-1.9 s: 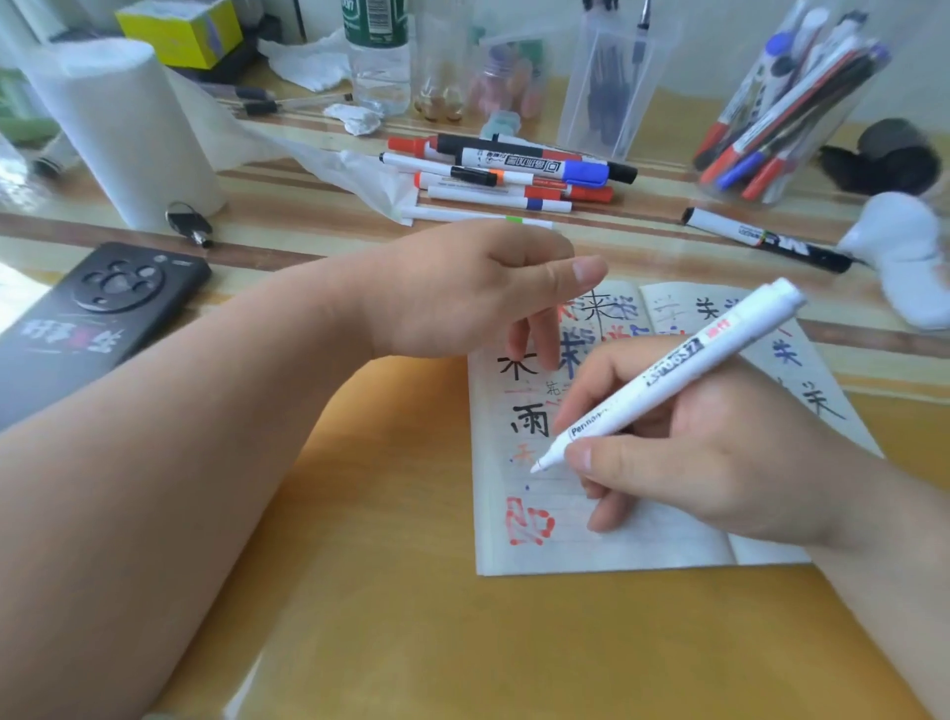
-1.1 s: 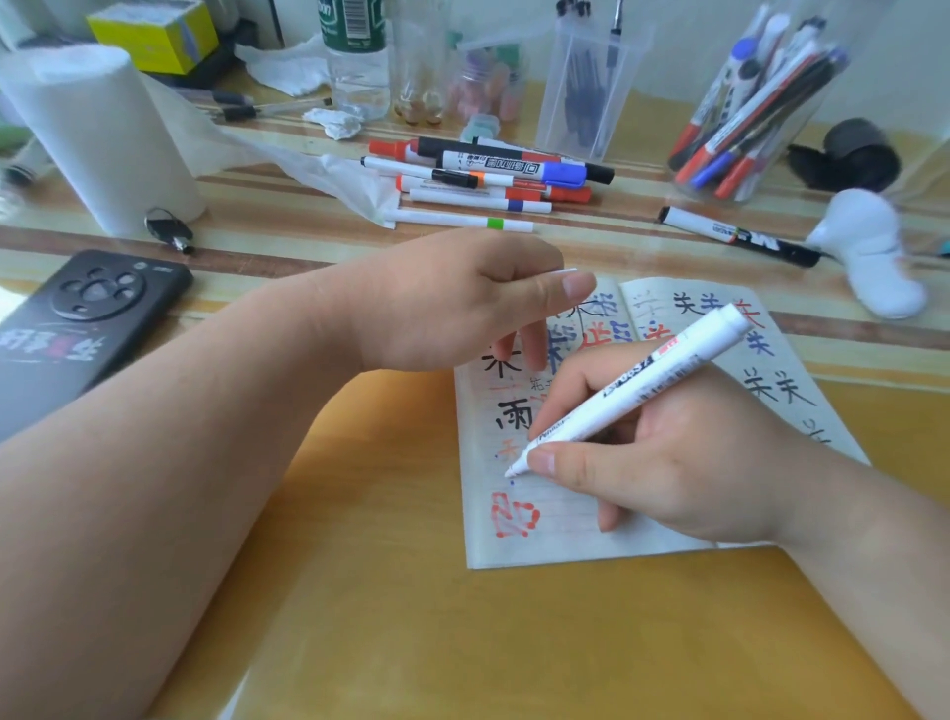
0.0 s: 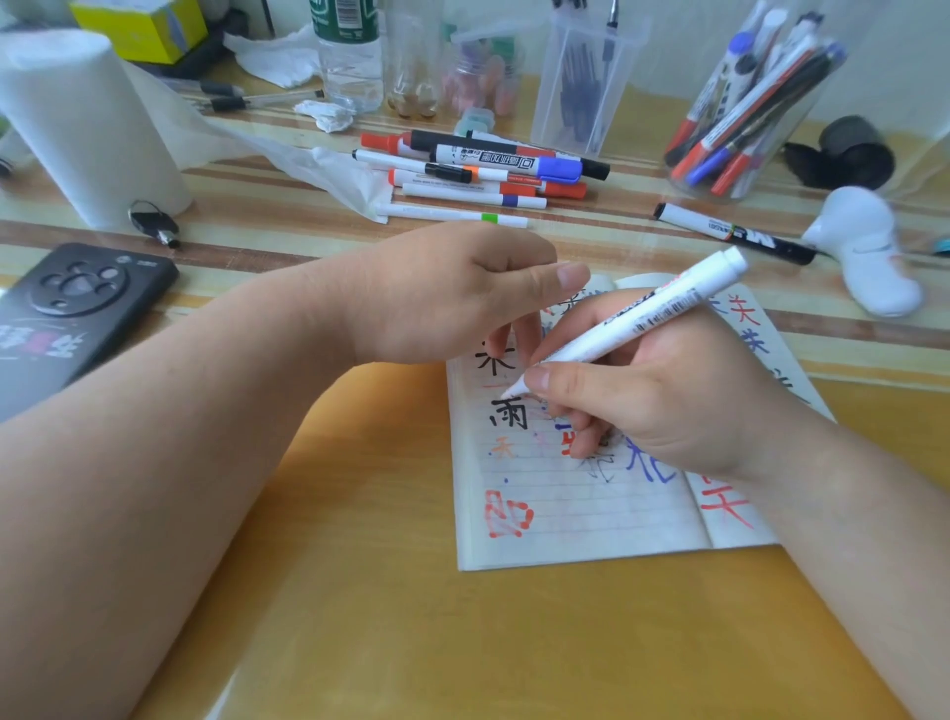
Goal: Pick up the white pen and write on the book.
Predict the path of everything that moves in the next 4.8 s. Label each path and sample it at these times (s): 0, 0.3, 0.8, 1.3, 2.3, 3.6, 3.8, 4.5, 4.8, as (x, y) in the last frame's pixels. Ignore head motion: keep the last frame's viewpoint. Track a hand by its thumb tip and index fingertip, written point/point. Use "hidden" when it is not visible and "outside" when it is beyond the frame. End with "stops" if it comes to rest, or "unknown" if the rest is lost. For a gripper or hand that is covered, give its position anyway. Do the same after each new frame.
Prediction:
white marker pen: (623, 325) (617, 329) (626, 323) (628, 328) (628, 333) (788, 241) (728, 259) (679, 225) (651, 215)
white pen cap: hidden hidden hidden hidden hidden (582, 289) (577, 299) (593, 294) (605, 293)
left hand: (582, 268)/(536, 327) (580, 268)/(534, 325) (579, 269)/(533, 328) (582, 269)/(531, 328) (588, 268)/(538, 330) (578, 306)/(566, 324) (591, 312)/(566, 333) (611, 301)/(552, 332) (616, 318)/(541, 338)
right hand: (533, 372)/(547, 382) (524, 374)/(542, 382) (536, 370)/(550, 378) (536, 375)/(551, 382) (538, 386)/(551, 392) (668, 260)/(681, 265) (620, 281)/(631, 285) (601, 239)/(609, 270) (624, 227)/(629, 261)

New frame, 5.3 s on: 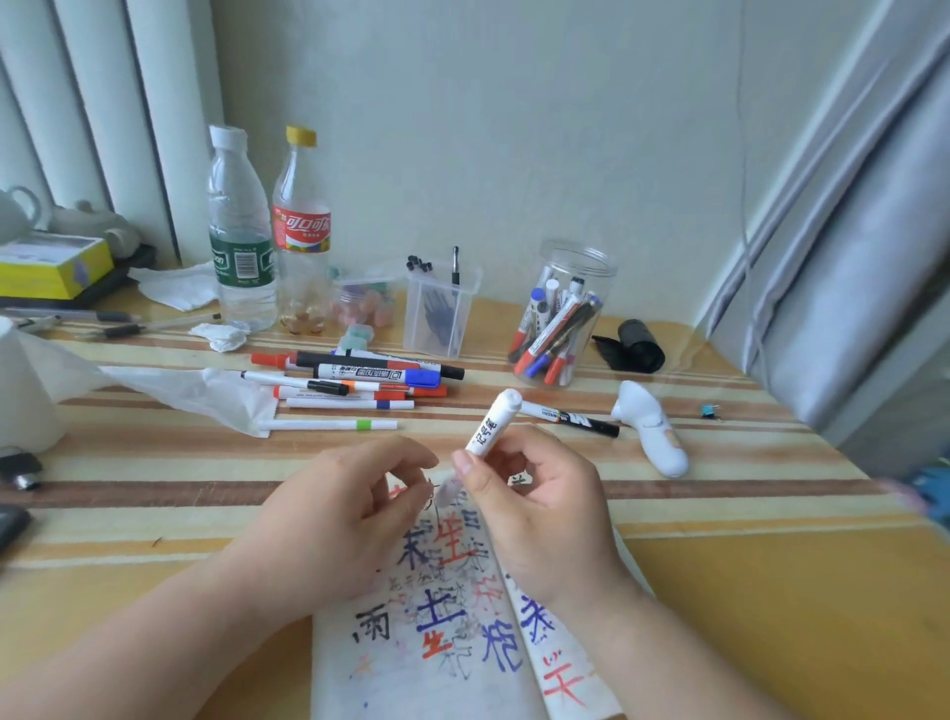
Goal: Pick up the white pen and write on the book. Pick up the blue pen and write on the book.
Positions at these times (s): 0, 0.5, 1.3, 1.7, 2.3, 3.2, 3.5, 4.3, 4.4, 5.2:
white marker pen: (487, 434) (533, 292) (571, 255) (571, 259) (543, 317) hidden hidden hidden hidden hidden
white pen cap: (457, 475) (492, 352) hidden hidden hidden hidden hidden hidden hidden hidden
clear round jar of markers: (560, 315) (560, 315) (560, 315) (560, 315) (556, 313) (576, 294) (576, 301) (559, 318) stops
left hand: (427, 491)/(437, 476) (446, 478)/(464, 412) (445, 486)/(460, 415) (446, 487)/(457, 415) (442, 484)/(455, 428) (439, 480)/(450, 438) (438, 483)/(451, 444) (438, 483)/(450, 453) (439, 481)/(451, 452) (399, 443)/(379, 473)
right hand: (463, 453)/(464, 463) (526, 300)/(590, 185) (586, 225)/(585, 193) (589, 221)/(580, 207) (542, 283)/(579, 284) (591, 266)/(639, 290) (599, 274)/(646, 294) (546, 293)/(585, 276) (549, 295)/(593, 268) (422, 371)/(409, 371)

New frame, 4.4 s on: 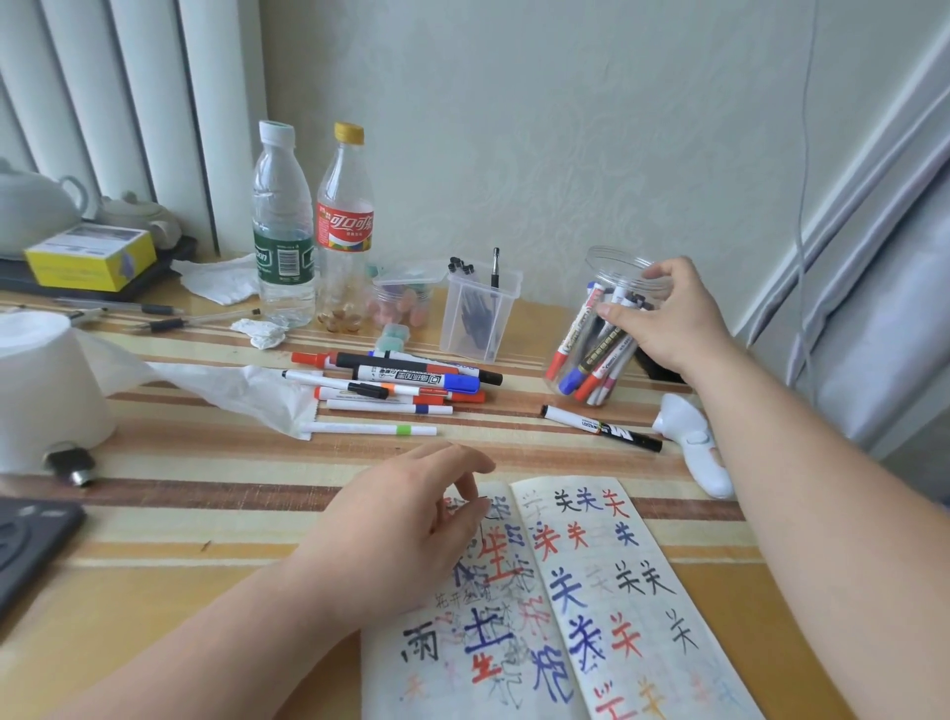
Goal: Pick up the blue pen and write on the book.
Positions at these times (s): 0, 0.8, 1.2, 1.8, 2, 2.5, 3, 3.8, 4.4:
blue marker pen with white barrel: (417, 379) (397, 384) (525, 393) (571, 535) (568, 550) (592, 537) (517, 662) (491, 696) (500, 674)
blue pen cap: (462, 383) (444, 388) (477, 437) (487, 536) (492, 546) (399, 455) (451, 525) (460, 539) (460, 539)
left hand: (487, 499)/(499, 469) (447, 457)/(426, 488) (457, 474)/(446, 471) (515, 511)/(481, 519) (525, 522)/(481, 533) (391, 387)/(375, 462) (488, 499)/(435, 526) (490, 533)/(460, 520) (491, 534)/(461, 518)
right hand: (596, 304)/(643, 277) (462, 378)/(448, 377) (488, 419)/(492, 421) (524, 472)/(550, 497) (528, 482)/(560, 508) (566, 463)/(589, 490) (474, 669)/(479, 661) (437, 716)/(448, 697) (439, 682)/(469, 685)

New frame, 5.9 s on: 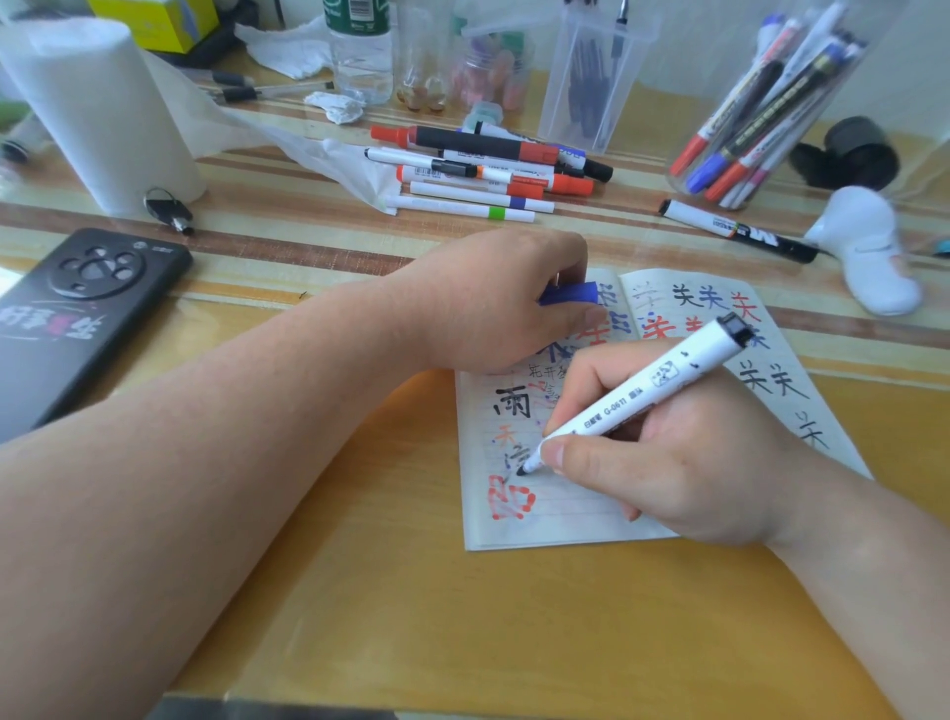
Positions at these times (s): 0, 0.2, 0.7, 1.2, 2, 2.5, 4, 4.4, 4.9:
blue marker pen with white barrel: (638, 393) (643, 396) (630, 394) (665, 363) (711, 283) (692, 267) (676, 213) outside (740, 85)
blue pen cap: (570, 294) (569, 294) (567, 295) (564, 290) (575, 297) (583, 289) (702, 166) outside (775, 26)
left hand: (599, 308)/(568, 294) (597, 307)/(568, 293) (599, 308)/(565, 294) (594, 299)/(566, 298) (616, 304)/(597, 295) (628, 280)/(571, 298) (692, 245)/(653, 185) (697, 250)/(663, 216) (665, 252)/(640, 244)
right hand: (544, 449)/(570, 448) (557, 459)/(583, 452) (539, 458)/(572, 453) (572, 431)/(601, 417) (672, 282)/(671, 274) (670, 224)/(667, 305) (693, 187)/(748, 72) outside outside/(833, 30)

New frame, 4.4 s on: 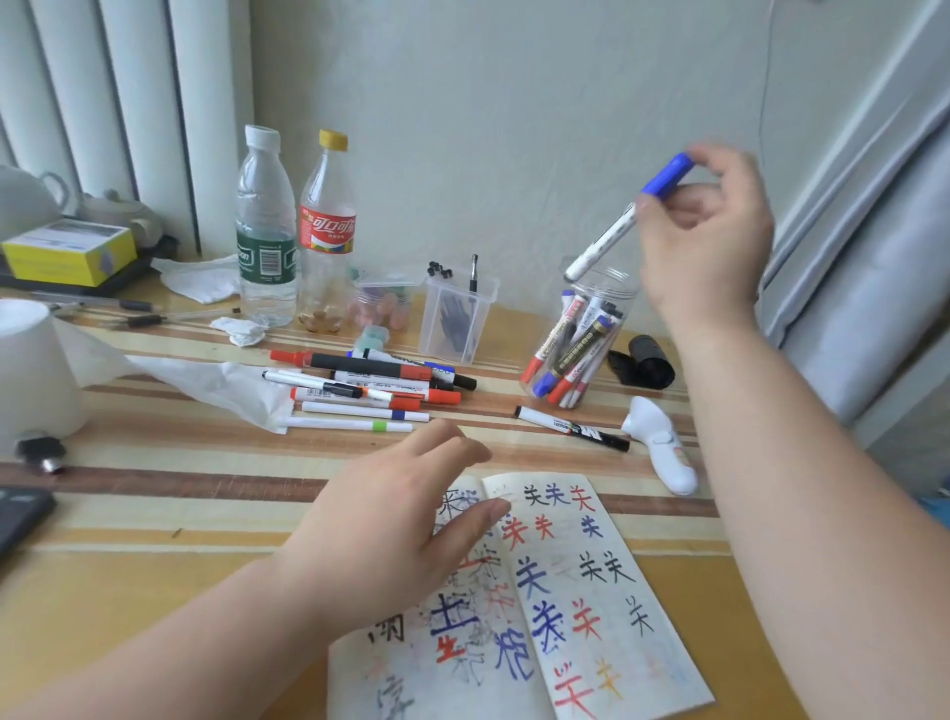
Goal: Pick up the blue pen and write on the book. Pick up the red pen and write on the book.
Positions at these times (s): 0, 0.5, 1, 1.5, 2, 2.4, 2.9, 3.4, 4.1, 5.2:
blue marker pen with white barrel: (626, 220) (554, 334) (544, 337) stops
blue pen cap: (667, 177) (567, 299) (555, 306) stops
red marker pen with white barrel: (401, 389) (401, 389) (401, 389) (395, 383) (526, 478) (553, 493) (571, 549) (524, 601) (517, 613) (528, 611)
red pen cap: (444, 396) (444, 396) (444, 396) (450, 444) (459, 505) (480, 501) hidden hidden hidden hidden
left hand: (510, 498)/(494, 458) (492, 496)/(483, 475) (468, 485)/(453, 489) (418, 464)/(429, 452) (482, 531)/(461, 500) (489, 517)/(494, 525) (436, 477)/(415, 508) (469, 531)/(450, 561) stops
right hand: (647, 197)/(685, 155) (601, 266)/(599, 310) (449, 395)/(432, 382) (456, 412)/(449, 407) (459, 513)/(471, 513) (495, 476)/(510, 513) (519, 591)/(506, 584) (468, 654)/(469, 643) (452, 675)/(461, 666) (463, 681)/(480, 673)

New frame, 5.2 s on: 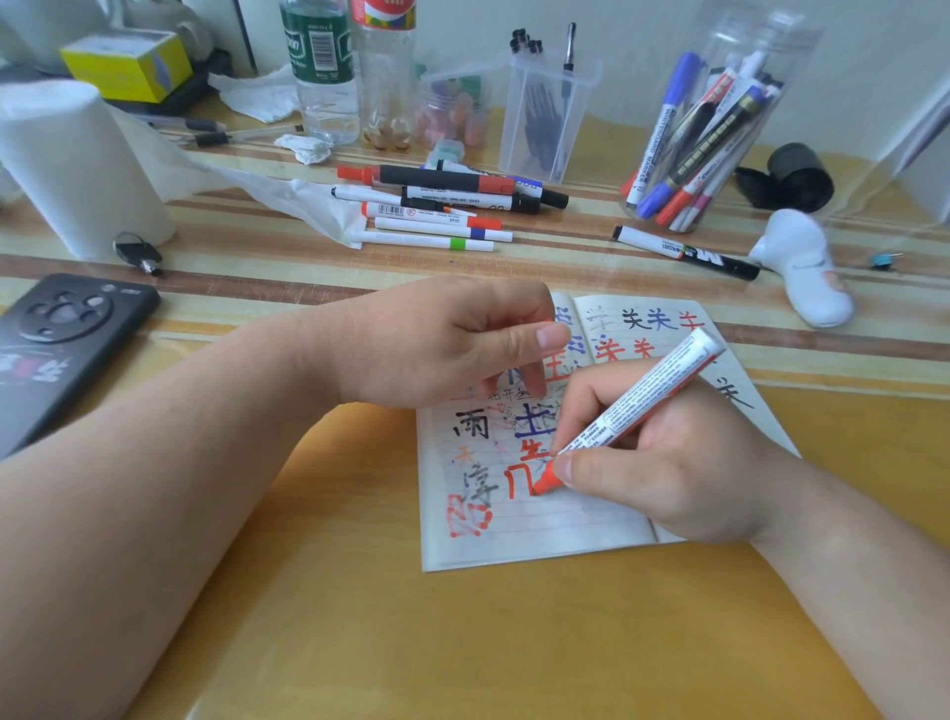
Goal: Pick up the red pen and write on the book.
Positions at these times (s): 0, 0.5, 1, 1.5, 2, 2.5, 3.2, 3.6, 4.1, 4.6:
red marker pen with white barrel: (629, 410) (626, 399) (628, 398) (639, 393) (637, 392) (687, 348) (691, 342) (639, 339) (637, 320) (639, 313)
red pen cap: hidden hidden hidden hidden hidden (519, 341) (541, 358) (530, 344) (535, 339) (549, 328)
left hand: (561, 328)/(540, 361) (560, 329)/(544, 365) (564, 329)/(542, 365) (564, 329)/(541, 364) (564, 329)/(541, 364) (547, 369)/(533, 344) (561, 374)/(562, 364) (563, 360)/(550, 352) (582, 349)/(546, 350) (588, 332)/(582, 333)
right hand: (554, 467)/(572, 462) (552, 449)/(558, 448) (553, 445)/(567, 443) (569, 441)/(574, 441) (564, 439)/(573, 438) (614, 388)/(611, 384) (603, 358)/(603, 351) (613, 338)/(609, 335) (616, 302)/(611, 362) (599, 323)/(594, 297)

